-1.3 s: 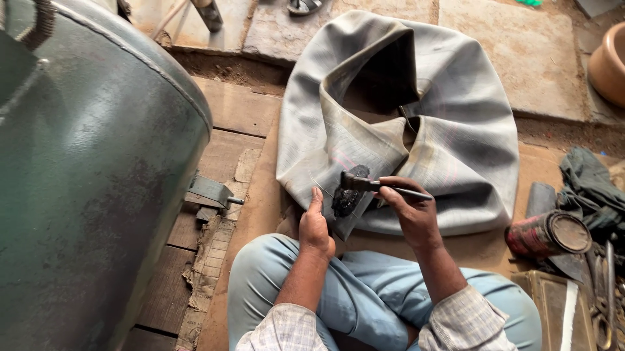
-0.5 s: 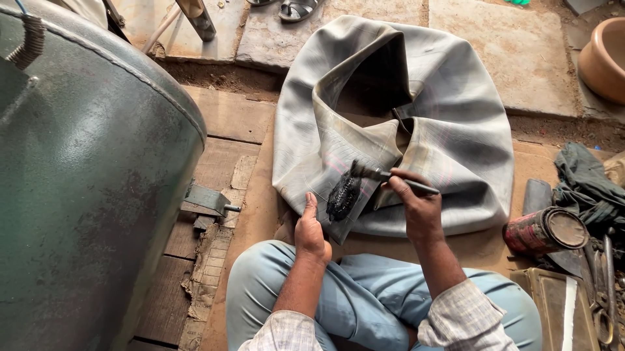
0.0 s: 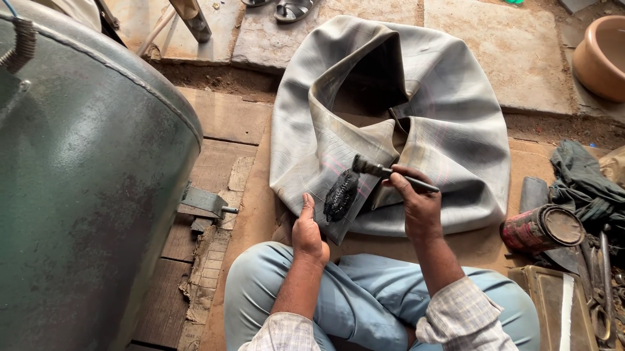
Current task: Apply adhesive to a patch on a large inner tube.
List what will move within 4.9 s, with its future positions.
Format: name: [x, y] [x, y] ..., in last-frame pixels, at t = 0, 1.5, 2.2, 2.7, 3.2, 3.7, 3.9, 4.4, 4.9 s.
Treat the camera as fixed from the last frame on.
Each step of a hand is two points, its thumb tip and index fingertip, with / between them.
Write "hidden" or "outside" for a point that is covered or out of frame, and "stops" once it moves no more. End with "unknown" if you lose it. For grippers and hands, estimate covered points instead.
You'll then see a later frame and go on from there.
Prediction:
small dark-handled brush: [393, 175] [401, 186] [407, 199] [470, 212] [467, 211] [476, 205] [472, 199] [428, 204] [377, 218]
left hand: [304, 195]/[317, 189] [304, 195]/[317, 189] [305, 195]/[319, 189] [293, 196]/[306, 189] [266, 187]/[259, 186] [239, 156]/[244, 161] [238, 153]/[245, 156] [256, 156]/[248, 162] [313, 202]/[327, 199]
right hand: [392, 179]/[390, 172] [401, 189]/[399, 181] [412, 201]/[409, 194] [482, 206]/[468, 201] [478, 208]/[465, 201] [486, 206]/[474, 196] [481, 201]/[470, 191] [433, 208]/[429, 198] [370, 224]/[372, 210]

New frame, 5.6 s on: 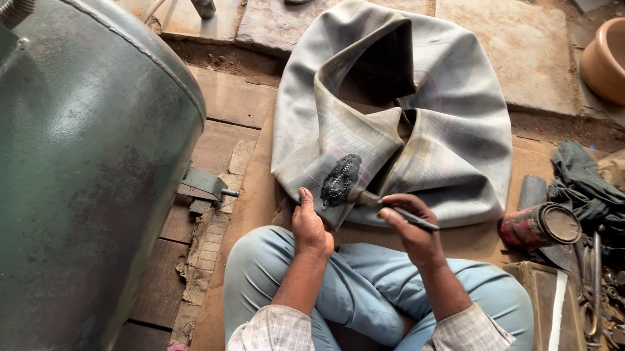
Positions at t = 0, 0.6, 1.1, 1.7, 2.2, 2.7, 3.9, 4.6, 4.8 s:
small dark-handled brush: [391, 208] [402, 194] [399, 188] [405, 178] [399, 171] [406, 168] [404, 172] [407, 176] [407, 179]
left hand: [301, 187]/[316, 185] [302, 188]/[316, 185] [301, 189]/[316, 186] [302, 189]/[316, 186] [302, 189]/[316, 185] [315, 186]/[325, 183] [311, 187]/[323, 181] stops
right hand: [388, 213]/[388, 200] [396, 198]/[398, 188] [397, 190]/[398, 181] [397, 181]/[400, 172] [392, 171]/[393, 166] [398, 171]/[400, 162] [396, 175]/[395, 166] [422, 180]/[412, 173] [428, 176]/[414, 177]

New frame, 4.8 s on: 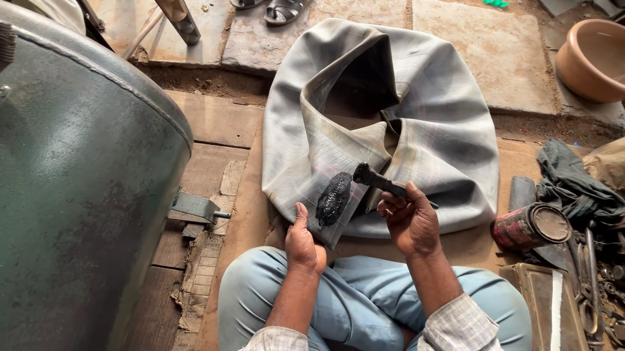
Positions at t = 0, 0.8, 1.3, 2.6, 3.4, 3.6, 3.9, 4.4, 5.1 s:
small dark-handled brush: [393, 188] [376, 196] [383, 197] [386, 197] [374, 205] [378, 203] [376, 211] [375, 215] [372, 208]
right hand: [412, 185]/[399, 186] [364, 200]/[368, 187] [374, 202]/[376, 191] [382, 205]/[383, 192] [369, 207]/[369, 199] [373, 205]/[372, 197] [370, 212]/[369, 204] [367, 216]/[368, 206] [365, 209]/[366, 198]

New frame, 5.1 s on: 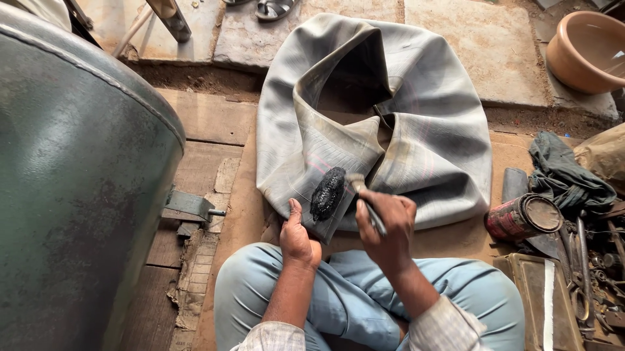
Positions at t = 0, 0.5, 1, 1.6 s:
small dark-handled brush: [366, 203] [362, 225] [355, 240] [351, 247]
right hand: [359, 204]/[360, 193] [355, 229]/[357, 217] [349, 244]/[350, 231] [343, 253]/[344, 238]

